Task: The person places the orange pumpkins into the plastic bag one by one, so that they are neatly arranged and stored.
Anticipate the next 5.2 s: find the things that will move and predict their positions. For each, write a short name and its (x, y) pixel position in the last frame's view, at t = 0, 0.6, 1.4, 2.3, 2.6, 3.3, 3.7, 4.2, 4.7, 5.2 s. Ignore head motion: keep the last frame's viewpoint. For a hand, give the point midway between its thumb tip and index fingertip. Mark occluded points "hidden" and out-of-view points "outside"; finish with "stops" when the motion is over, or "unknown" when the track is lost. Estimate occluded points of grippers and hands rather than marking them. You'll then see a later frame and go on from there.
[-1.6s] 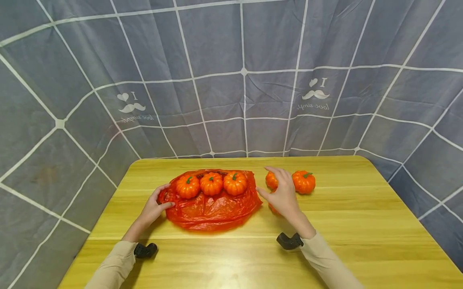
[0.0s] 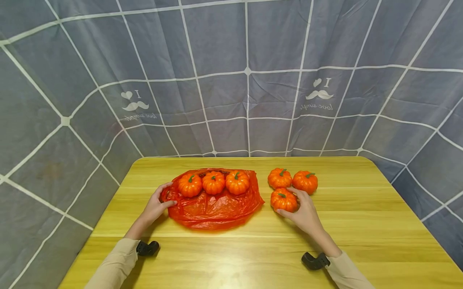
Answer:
small orange pumpkin: (284, 201) (284, 201) (278, 195) (255, 188) (244, 189) (224, 191) (210, 195) (199, 198) (193, 202) (191, 205)
right hand: (280, 201) (281, 202) (276, 196) (252, 189) (240, 189) (219, 191) (206, 196) (195, 199) (189, 202) (188, 205)

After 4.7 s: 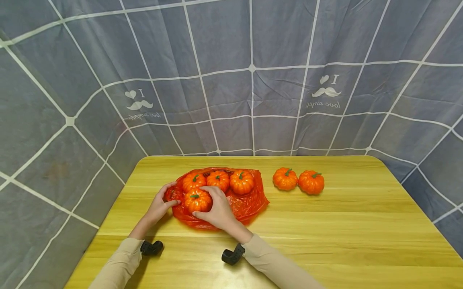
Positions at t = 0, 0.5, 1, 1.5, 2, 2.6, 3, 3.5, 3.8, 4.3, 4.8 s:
right hand: (193, 201) (192, 205) (191, 206) (191, 206) (191, 206) (206, 199) (224, 194) (251, 191) (267, 190) (288, 181) (306, 178)

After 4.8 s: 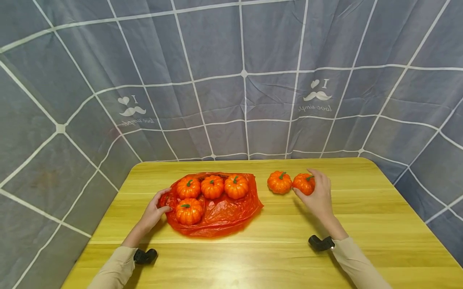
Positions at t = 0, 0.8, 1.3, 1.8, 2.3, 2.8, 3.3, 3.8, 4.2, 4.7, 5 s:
small orange pumpkin: (304, 184) (305, 183) (305, 184) (305, 185) (307, 184) (304, 180) (293, 181) (276, 185) (260, 188) (241, 194) (232, 199)
right hand: (299, 181) (305, 181) (304, 183) (304, 184) (305, 184) (303, 181) (291, 182) (273, 186) (257, 189) (237, 193) (227, 197)

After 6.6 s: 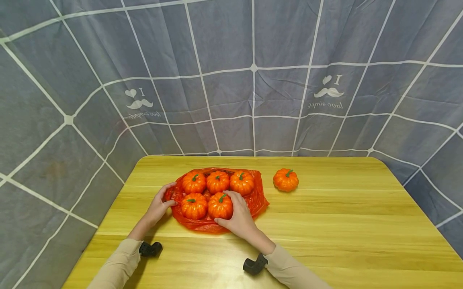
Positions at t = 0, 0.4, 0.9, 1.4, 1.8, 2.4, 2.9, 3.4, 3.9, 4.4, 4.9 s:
right hand: (217, 206) (217, 207) (217, 206) (224, 203) (234, 200) (257, 194) (277, 192) (290, 186) (289, 182) (285, 180) (285, 180)

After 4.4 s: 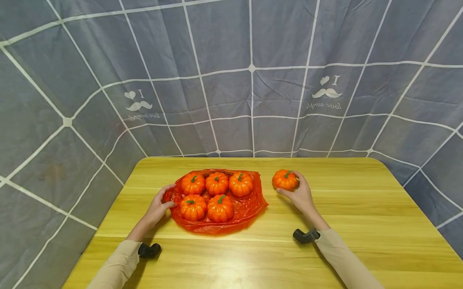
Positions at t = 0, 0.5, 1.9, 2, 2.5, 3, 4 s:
small orange pumpkin: (284, 181) (284, 180) (285, 182) (284, 182) (276, 181) (256, 191) (247, 204)
right hand: (284, 180) (284, 180) (283, 183) (283, 183) (275, 183) (256, 193) (245, 206)

